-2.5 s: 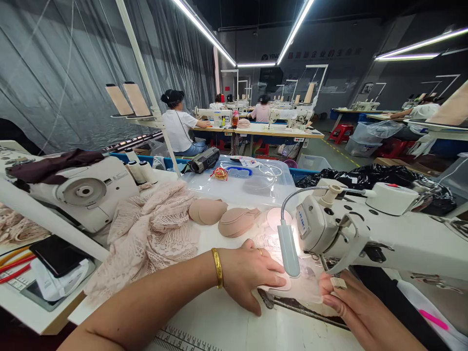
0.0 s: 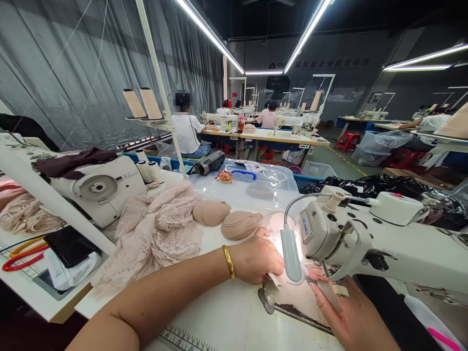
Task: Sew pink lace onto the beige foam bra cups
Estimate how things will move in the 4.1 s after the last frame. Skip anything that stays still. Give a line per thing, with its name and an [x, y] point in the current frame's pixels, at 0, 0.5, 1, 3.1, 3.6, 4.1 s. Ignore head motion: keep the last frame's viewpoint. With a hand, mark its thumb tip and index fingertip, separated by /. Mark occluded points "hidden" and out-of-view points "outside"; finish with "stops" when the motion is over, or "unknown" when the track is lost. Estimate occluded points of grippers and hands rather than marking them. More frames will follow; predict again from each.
beige foam bra cup covered with pink lace: [294, 286] [293, 285] [292, 283] [277, 244] [277, 244] [270, 254]
left hand: [265, 271]/[269, 276] [264, 272]/[269, 277] [267, 270]/[268, 274] [281, 221]/[277, 213] [242, 213]/[249, 211] [269, 285]/[268, 288]
right hand: [313, 291]/[308, 271] [315, 292]/[311, 275] [317, 295]/[313, 286] [303, 295]/[296, 282] stops

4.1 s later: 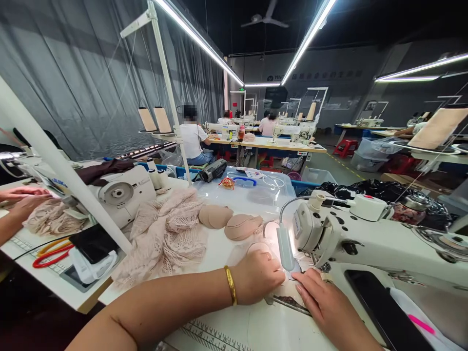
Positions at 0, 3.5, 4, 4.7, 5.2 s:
pink lace piece with sheer lining: hidden [250, 312] [219, 294] [205, 301] [245, 308]
metal scissors: hidden [270, 339] outside outside outside
left hand: [268, 280]/[268, 281] [250, 328]/[261, 285] [206, 283]/[226, 264] [197, 285]/[209, 270] [221, 292]/[237, 273]
right hand: [300, 285]/[292, 278] [275, 337]/[275, 316] unknown

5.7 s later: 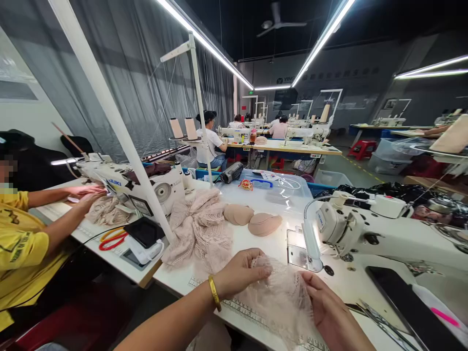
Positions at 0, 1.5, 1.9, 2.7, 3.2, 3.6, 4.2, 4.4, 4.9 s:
pink lace piece with sheer lining: [282, 295] [279, 285] [291, 287] [290, 269] [297, 269] [300, 273] [304, 274] [305, 272] [308, 272]
left hand: [275, 272]/[266, 272] [261, 266]/[258, 262] [286, 271]/[285, 262] [285, 250]/[281, 249] [297, 269]/[294, 269] [299, 272]/[293, 272] [301, 274]/[300, 273] [304, 273]/[302, 271] [302, 266]/[298, 263]

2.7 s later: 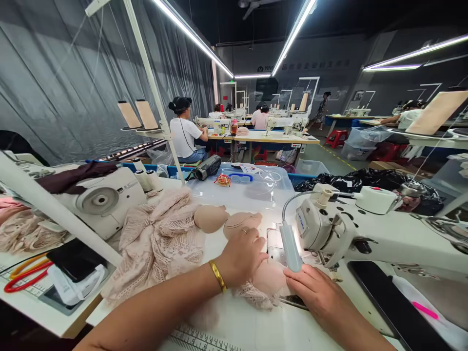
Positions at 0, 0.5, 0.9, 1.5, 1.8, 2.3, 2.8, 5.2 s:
pink lace piece with sheer lining: [269, 283] [276, 284] [281, 289] [284, 289] [285, 286] [289, 283] [287, 277] [312, 344]
left hand: [263, 260]/[259, 259] [277, 284]/[273, 286] [279, 288]/[273, 288] [281, 291]/[281, 288] [284, 288]/[283, 284] [283, 277]/[278, 273] [282, 269]/[277, 264] outside
right hand: [300, 287]/[285, 286] [305, 289]/[289, 290] [307, 300]/[293, 303] [306, 300]/[295, 302] [304, 292]/[289, 285] [305, 284]/[291, 273] [305, 281]/[293, 272] [311, 318]/[301, 312]

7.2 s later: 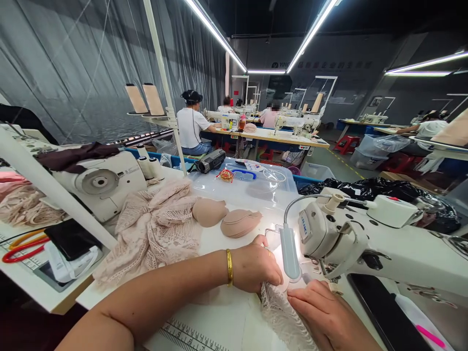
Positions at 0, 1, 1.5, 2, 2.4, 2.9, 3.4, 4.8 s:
pink lace piece with sheer lining: [285, 307] [296, 292] [287, 287] [291, 288] [292, 284] [292, 283] [293, 282] [283, 249]
beige foam bra cup: [287, 283] [290, 280] [287, 285] [291, 288] [292, 284] [292, 283] [293, 282] [278, 239]
right hand: [305, 307]/[287, 302] [315, 283]/[306, 281] [295, 301]/[286, 282] [312, 294]/[291, 274] [312, 289]/[293, 265] [314, 290]/[300, 269] [315, 286]/[308, 272] [304, 289]/[289, 274]

